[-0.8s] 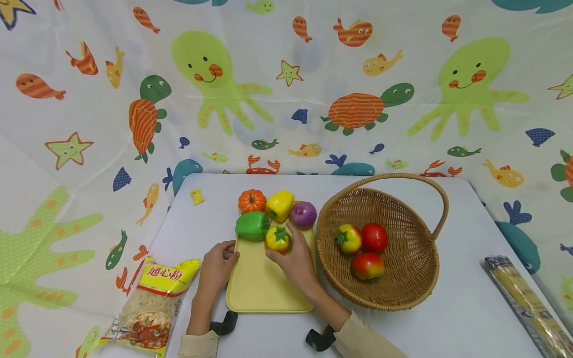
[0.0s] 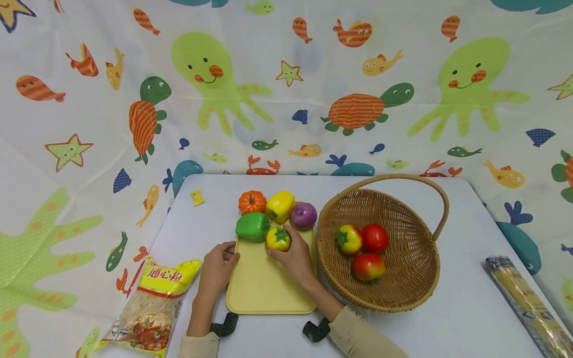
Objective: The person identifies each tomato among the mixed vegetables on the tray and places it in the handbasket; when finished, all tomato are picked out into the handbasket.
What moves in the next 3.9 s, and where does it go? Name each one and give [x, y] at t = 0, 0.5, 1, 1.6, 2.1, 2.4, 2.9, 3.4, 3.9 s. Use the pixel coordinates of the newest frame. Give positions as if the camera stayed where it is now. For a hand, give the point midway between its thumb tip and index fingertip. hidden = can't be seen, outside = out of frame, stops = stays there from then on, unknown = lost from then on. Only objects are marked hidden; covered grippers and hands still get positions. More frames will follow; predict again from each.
yellow tomato with green stem: [278, 239] [273, 243] [273, 254] [346, 237] [350, 228] [342, 235] [342, 247] [341, 249] [341, 254]
right hand: [271, 238] [265, 242] [263, 253] [335, 238] [340, 229] [333, 238] [334, 251] [333, 255] [335, 259]

